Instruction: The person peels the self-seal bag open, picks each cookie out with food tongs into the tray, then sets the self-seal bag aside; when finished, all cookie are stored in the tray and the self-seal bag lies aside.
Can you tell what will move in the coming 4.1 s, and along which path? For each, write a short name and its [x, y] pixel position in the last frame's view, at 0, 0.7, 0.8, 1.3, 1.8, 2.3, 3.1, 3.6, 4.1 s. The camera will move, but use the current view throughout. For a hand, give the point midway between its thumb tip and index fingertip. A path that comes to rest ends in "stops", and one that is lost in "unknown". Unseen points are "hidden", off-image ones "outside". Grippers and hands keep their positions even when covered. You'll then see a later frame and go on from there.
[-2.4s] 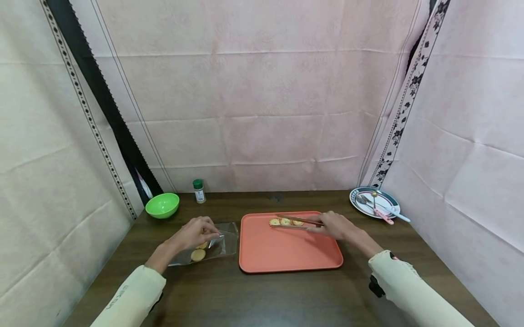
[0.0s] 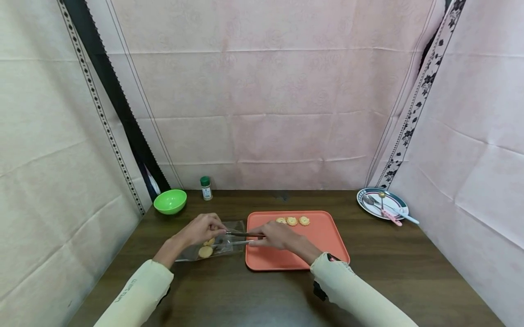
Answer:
metal food tongs: [242, 238] [240, 238] [239, 238] [243, 239] [243, 240] [247, 240] [252, 240] [268, 234] [282, 226]
round pale cookie: [209, 243] [209, 243] [209, 242] [215, 242] [215, 242] [222, 242] [227, 241] [244, 234] [259, 225]
right hand: [245, 240] [244, 240] [244, 240] [250, 241] [248, 241] [253, 241] [258, 240] [276, 235] [290, 228]

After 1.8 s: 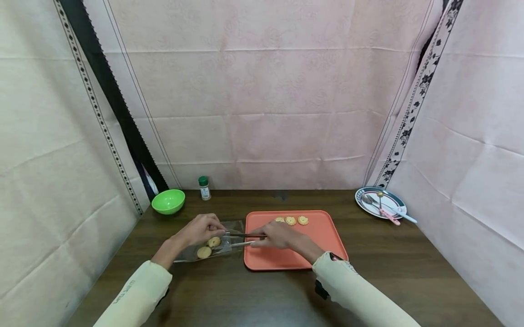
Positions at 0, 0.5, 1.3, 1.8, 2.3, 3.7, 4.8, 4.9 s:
metal food tongs: [242, 240] [246, 240] [251, 239] [267, 234] [281, 226] [323, 228] [331, 231] [330, 231]
round pale cookie: [214, 242] [221, 242] [226, 241] [243, 234] [258, 225] [299, 226] [304, 229] [304, 229]
right hand: [247, 241] [252, 241] [256, 240] [275, 234] [288, 227] [331, 231] [338, 234] [337, 234]

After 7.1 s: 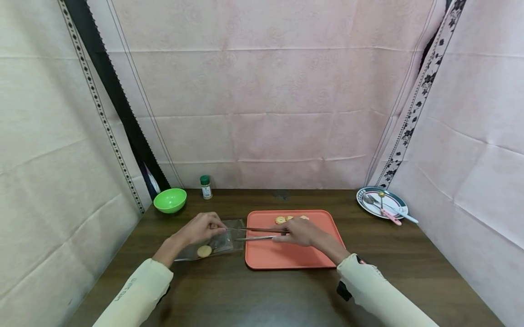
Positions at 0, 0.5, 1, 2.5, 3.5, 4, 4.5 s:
metal food tongs: [259, 234] [244, 233] [234, 232] [233, 233] [245, 236] [254, 234] [277, 230]
round golden-brown cookie: hidden hidden hidden hidden [222, 236] [231, 234] [253, 230]
right hand: [269, 235] [251, 235] [242, 234] [241, 235] [251, 238] [260, 236] [284, 232]

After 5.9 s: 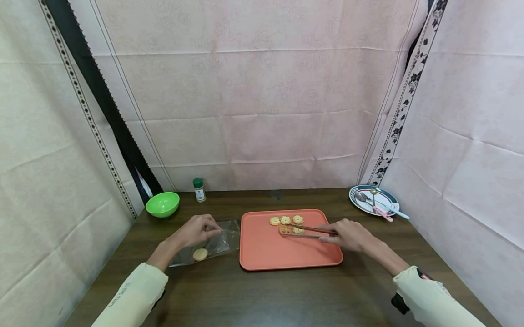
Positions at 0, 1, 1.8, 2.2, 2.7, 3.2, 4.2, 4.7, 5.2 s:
metal food tongs: [310, 233] [314, 233] [295, 232] [277, 234] [262, 236] [243, 241] [228, 243] stops
right hand: [317, 234] [320, 236] [302, 234] [284, 235] [268, 237] [252, 242] [236, 244] [243, 243] [237, 244]

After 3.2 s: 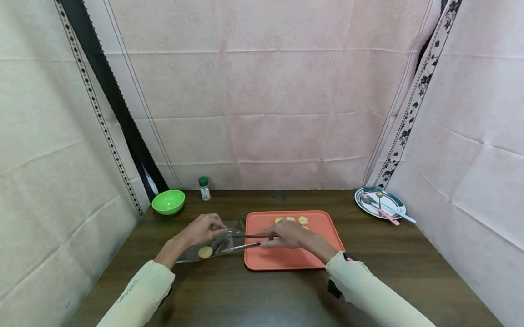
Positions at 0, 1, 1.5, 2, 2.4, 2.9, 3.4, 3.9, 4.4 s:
metal food tongs: [248, 241] [233, 242] [239, 243] [236, 243] [241, 242] [264, 235] [291, 231] [299, 233] [301, 231]
round pale cookie: [206, 252] [204, 251] [211, 248] [208, 248] [215, 247] [239, 238] [266, 230] [275, 232] [277, 233]
right hand: [256, 241] [241, 244] [248, 242] [242, 244] [247, 244] [272, 236] [298, 232] [307, 235] [309, 232]

